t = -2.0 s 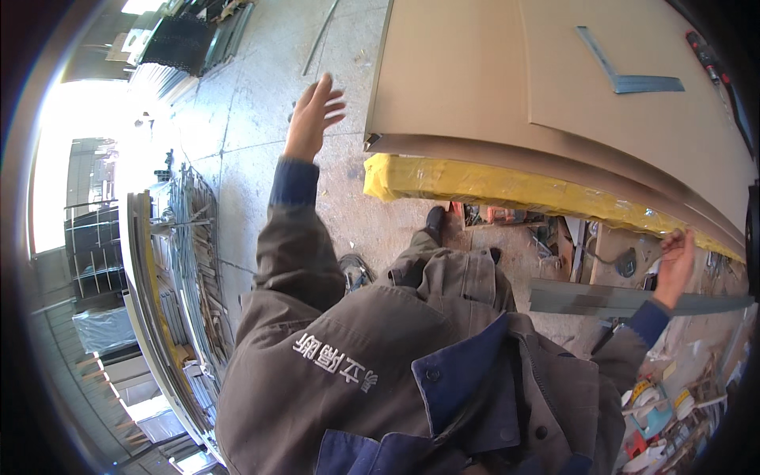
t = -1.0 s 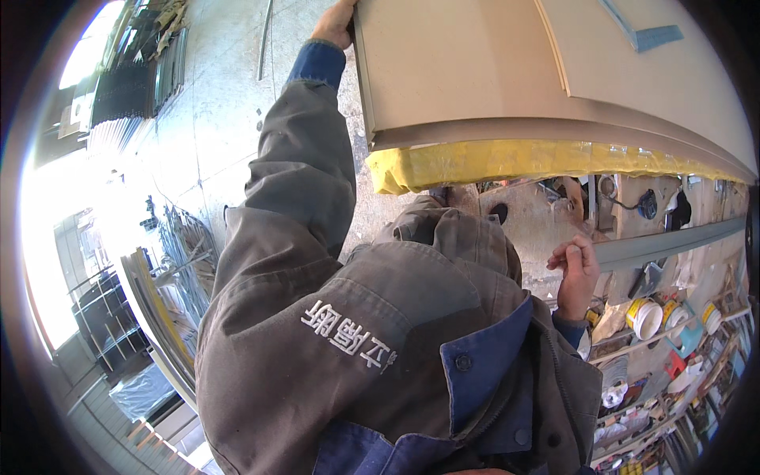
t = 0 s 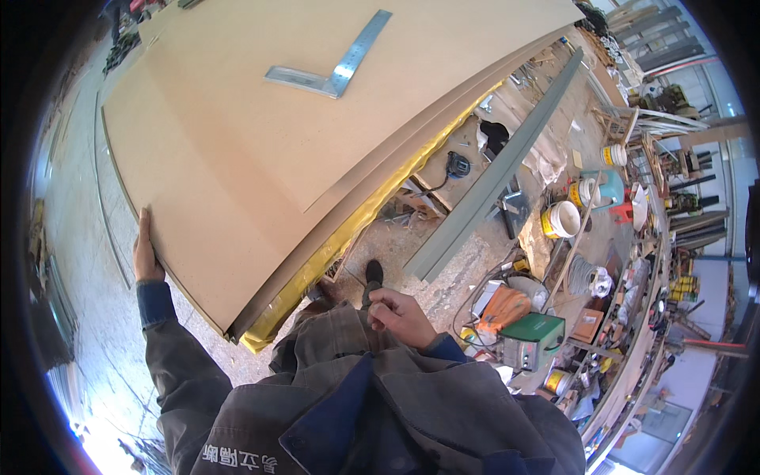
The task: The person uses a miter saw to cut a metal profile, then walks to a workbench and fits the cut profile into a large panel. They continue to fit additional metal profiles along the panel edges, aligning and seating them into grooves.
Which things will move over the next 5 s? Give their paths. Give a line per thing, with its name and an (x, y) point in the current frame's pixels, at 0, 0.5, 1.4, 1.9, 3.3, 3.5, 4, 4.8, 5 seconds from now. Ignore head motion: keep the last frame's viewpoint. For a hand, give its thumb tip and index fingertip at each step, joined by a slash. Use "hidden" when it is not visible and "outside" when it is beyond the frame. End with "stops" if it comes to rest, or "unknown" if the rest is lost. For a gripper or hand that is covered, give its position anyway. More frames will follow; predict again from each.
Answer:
long grey ribbed metal profile: (513, 157) (513, 157) (513, 157) (513, 157) (513, 157) (513, 157) (513, 155) (524, 138) (532, 126)
large tan panel with metal edge: (220, 202) (213, 197) (264, 242) (268, 243) (240, 235) (217, 220) stops
long yellow wrapped bundle: (386, 190) (386, 190) (386, 190) (354, 255) (563, 42) stops
left hand: (144, 212)/(157, 211) (128, 183)/(143, 179) (135, 193)/(145, 192) (134, 191)/(142, 191) (123, 204)/(134, 201) (117, 278)/(117, 262) (425, 273)/(404, 256) (333, 365)/(326, 354) (331, 366)/(321, 356)
right hand: (375, 308)/(368, 301) (367, 307)/(361, 304) (436, 290)/(431, 291) (345, 265)/(332, 274) (509, 246)/(502, 245) (532, 210)/(526, 207) (511, 148)/(508, 153) (519, 135)/(503, 134) (523, 131)/(508, 133)

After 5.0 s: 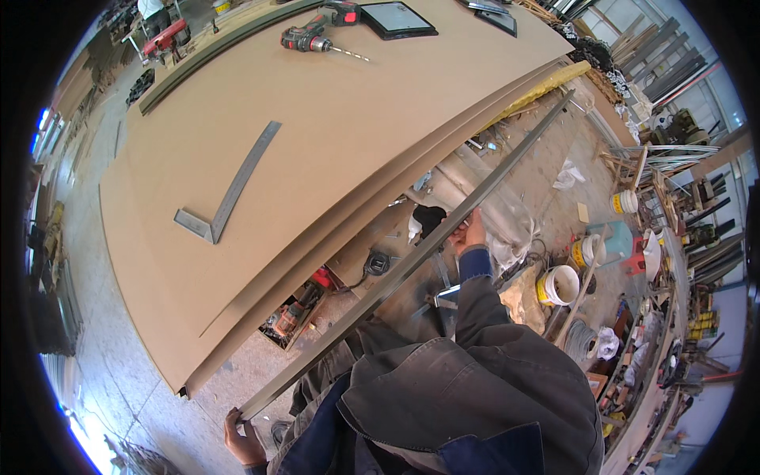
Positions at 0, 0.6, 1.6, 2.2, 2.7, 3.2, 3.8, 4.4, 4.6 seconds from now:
long grey ribbed metal profile: (457, 216) (452, 214) (388, 154) stops
left hand: (245, 423)/(237, 414) (246, 413)/(237, 401) (229, 386)/(217, 389) (217, 372)/(220, 378) (264, 348)/(262, 347) (435, 342)/(432, 336) (550, 283)/(542, 281) (595, 154)/(592, 157) (590, 128)/(587, 131)
right hand: (479, 209)/(463, 213) (464, 210)/(457, 210) (458, 157)/(449, 160) (447, 159)/(441, 163) (518, 346)/(512, 345) (473, 430)/(471, 431) (543, 338)/(540, 337) (562, 314)/(561, 316) (581, 275)/(581, 278)

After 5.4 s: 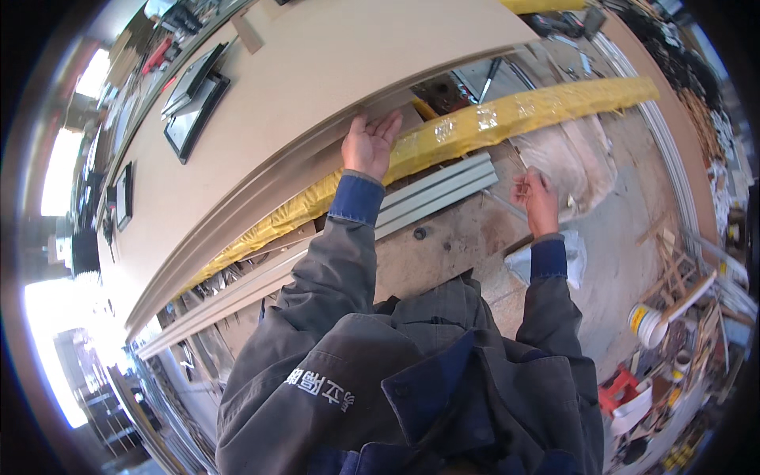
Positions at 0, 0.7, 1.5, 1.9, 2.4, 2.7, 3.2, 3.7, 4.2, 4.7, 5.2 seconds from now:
large tan panel with metal edge: (148, 306) (148, 306) (148, 306) (148, 306) (148, 306) (148, 306) (148, 306) (148, 306) (148, 306) (148, 306) (123, 329)
long yellow wrapped bundle: (315, 199) (441, 122) (209, 212) (209, 212) (209, 212) (209, 212) (209, 212) (209, 212) (209, 212) (209, 212) (141, 338)
left hand: (360, 112)/(372, 110) (355, 141)/(360, 129) (381, 269)/(392, 270) (312, 380)/(320, 373) (290, 419)/(296, 413) (295, 430)/(302, 426) (300, 429)/(305, 431) (234, 421)/(238, 422) (191, 398)/(197, 398) (127, 338)/(131, 332) (120, 324)/(123, 316)
right hand: (532, 169)/(523, 172) (476, 102)/(469, 92) (488, 140)/(485, 142) (352, 299)/(352, 297) (247, 346)/(249, 346) (218, 369)/(221, 369) (193, 372)/(195, 373) (151, 353)/(151, 352) (148, 367)/(150, 366) (147, 342)/(150, 340) (142, 336)/(142, 334)

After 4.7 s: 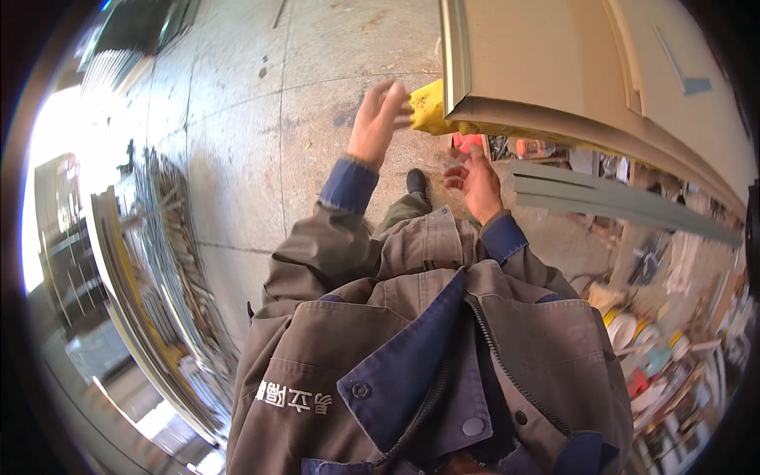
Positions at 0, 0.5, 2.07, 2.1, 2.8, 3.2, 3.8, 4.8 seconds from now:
long grey ribbed metal profile: (647, 208) (647, 208) (686, 226) (685, 224) (655, 227) (650, 211) (659, 178) (660, 181)
large tan panel with metal edge: (540, 53) (545, 77) (623, 62) stops
long yellow wrapped bundle: (522, 133) (489, 132) (425, 101) stops
left hand: (396, 89)/(399, 85) (479, 35)/(466, 28) (505, 185)/(501, 176) (507, 185)/(502, 176) (513, 203)/(516, 177) (536, 188)/(515, 149) (526, 126)/(518, 128) (525, 127)/(514, 114)
right hand: (478, 149)/(461, 145) (488, 125)/(468, 119) (675, 228)/(668, 223) (677, 228)/(669, 221) (672, 219)/(672, 218) (686, 223)/(682, 216) (689, 204)/(683, 193) (710, 208)/(700, 204)

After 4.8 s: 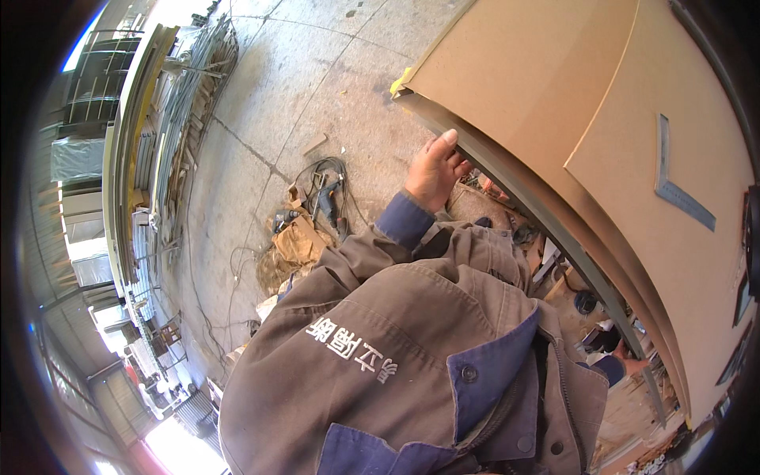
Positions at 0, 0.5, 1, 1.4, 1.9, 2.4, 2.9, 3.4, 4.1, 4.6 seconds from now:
long grey ribbed metal profile: (594, 279) (607, 278) (607, 278) (593, 274) (568, 293) (553, 313) (487, 293) (392, 114) outside outside
left hand: (451, 134)/(461, 128) (439, 120)/(458, 119) (434, 118)/(454, 119) (428, 120)/(447, 125) (402, 155)/(417, 149) (343, 142)/(353, 134) (266, 91)/(283, 86) (244, 64)/(257, 59) (282, 29)/(293, 35) outside
right hand: (649, 357)/(643, 349) (661, 349)/(655, 341) (661, 344)/(655, 336) (653, 342)/(648, 335) (637, 366)/(635, 350) (608, 368)/(617, 341) (569, 379)/(589, 345) (501, 245)/(567, 150) outside outside

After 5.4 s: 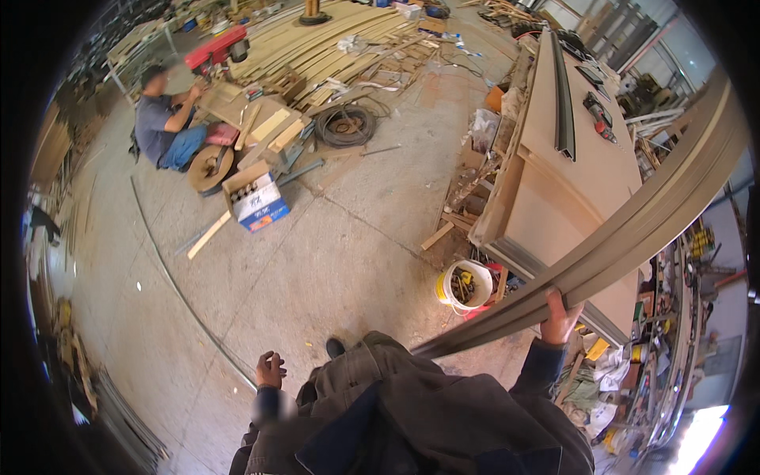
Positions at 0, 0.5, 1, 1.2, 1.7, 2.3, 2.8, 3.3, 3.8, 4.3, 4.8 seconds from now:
long grey ribbed metal profile: (576, 279) (471, 193) (401, 118) (407, 108) (460, 95) (500, 79) (528, 69) (538, 80) (532, 76) (538, 84) (540, 73)
tan fibreboard sheet: (588, 137) (588, 137) (588, 137) (588, 137) (588, 137) (588, 137) (580, 150) (590, 181) (590, 169) (590, 169) (597, 152)
left hand: (275, 354)/(273, 353) (336, 206)/(340, 202) (405, 96)/(399, 106) (418, 96)/(410, 107) (470, 90)/(460, 98) (504, 75)/(507, 80) (537, 60)/(539, 70) (545, 77)/(546, 83) (538, 67)/(540, 70) (536, 54)/(537, 64) (546, 45)/(544, 51)
right hand: (554, 289)/(561, 281) (442, 234)/(448, 227) (393, 184)/(405, 182) (387, 175)/(401, 177) (431, 143)/(436, 149) (534, 138)/(532, 136) (534, 119)/(536, 122) (561, 145)/(558, 143) (509, 84)/(518, 95) (505, 78)/(509, 83) (506, 64)/(511, 68)

